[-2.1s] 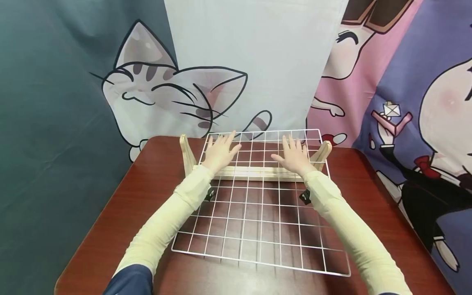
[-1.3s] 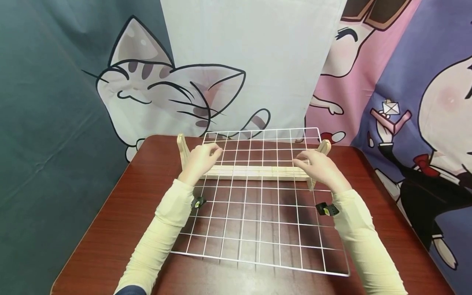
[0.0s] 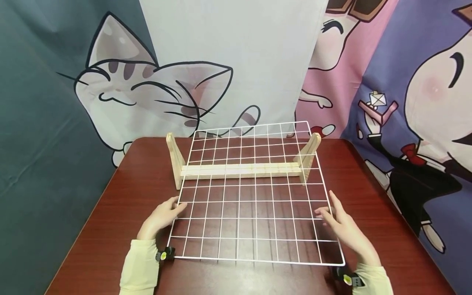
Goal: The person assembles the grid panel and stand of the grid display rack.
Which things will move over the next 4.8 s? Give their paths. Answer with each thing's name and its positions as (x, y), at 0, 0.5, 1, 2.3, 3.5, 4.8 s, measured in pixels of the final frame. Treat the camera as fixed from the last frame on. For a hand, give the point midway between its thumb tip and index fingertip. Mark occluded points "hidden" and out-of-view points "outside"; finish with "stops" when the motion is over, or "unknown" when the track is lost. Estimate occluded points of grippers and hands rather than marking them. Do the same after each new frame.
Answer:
white wire grid panel: (255, 184) (255, 185) (256, 183) (258, 167) (265, 158) (270, 156)
left hand: (180, 202) (181, 204) (182, 200) (178, 195) (177, 191) (181, 191)
right hand: (326, 201) (328, 206) (330, 205) (345, 198) (345, 197) (350, 194)

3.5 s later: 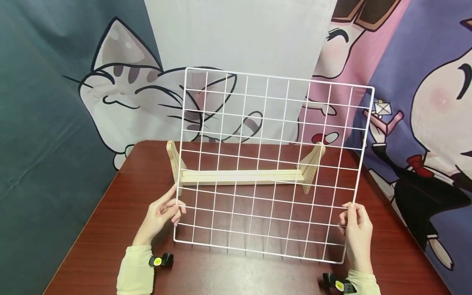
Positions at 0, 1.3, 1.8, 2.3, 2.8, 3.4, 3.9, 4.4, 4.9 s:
white wire grid panel: (267, 165) (272, 163) (273, 160) (271, 161) (267, 162) (262, 163) (261, 155) (263, 147) (261, 137)
left hand: (178, 196) (181, 196) (181, 198) (177, 197) (174, 196) (172, 195) (171, 191) (169, 187) (168, 183)
right hand: (349, 206) (354, 204) (353, 204) (348, 202) (345, 202) (341, 202) (342, 197) (343, 193) (343, 184)

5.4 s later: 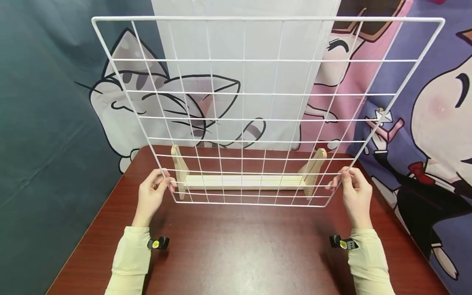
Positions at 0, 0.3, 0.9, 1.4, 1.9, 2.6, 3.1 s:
white wire grid panel: (259, 125) (254, 117) (255, 105) (252, 93) (258, 78) (259, 73) (259, 77)
left hand: (168, 178) (163, 171) (160, 160) (159, 146) (159, 131) (162, 120) (166, 122)
right hand: (342, 173) (339, 169) (337, 160) (342, 147) (353, 129) (356, 119) (356, 121)

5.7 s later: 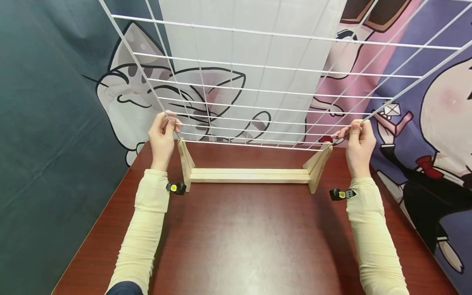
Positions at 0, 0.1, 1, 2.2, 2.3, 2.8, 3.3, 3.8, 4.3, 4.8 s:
white wire grid panel: (264, 73) (264, 71) (265, 68) (260, 69) (259, 68) (260, 66) (259, 72) (258, 76) (259, 80) (263, 88)
left hand: (173, 115) (172, 114) (179, 113) (174, 116) (173, 115) (174, 116) (176, 119) (176, 122) (177, 124) (179, 127)
right hand: (354, 124) (354, 122) (366, 111) (355, 111) (354, 111) (352, 110) (345, 117) (343, 119) (342, 124) (339, 131)

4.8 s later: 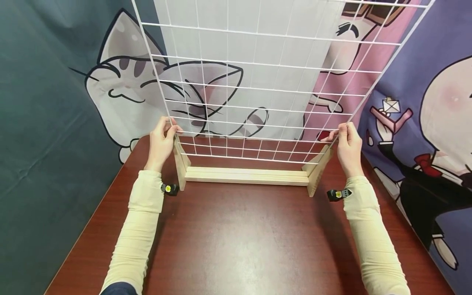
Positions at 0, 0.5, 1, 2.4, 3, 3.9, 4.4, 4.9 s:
white wire grid panel: (263, 84) (262, 89) (262, 91) (261, 93) (259, 94) (257, 93) (257, 96) (257, 99)
right hand: (340, 128) (339, 131) (336, 133) (334, 134) (335, 135) (332, 135) stops

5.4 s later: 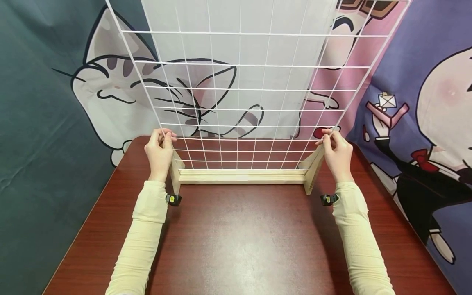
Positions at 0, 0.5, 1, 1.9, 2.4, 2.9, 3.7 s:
white wire grid panel: (249, 99) (249, 103) (250, 104) (250, 106) (250, 107) (249, 111) (249, 114)

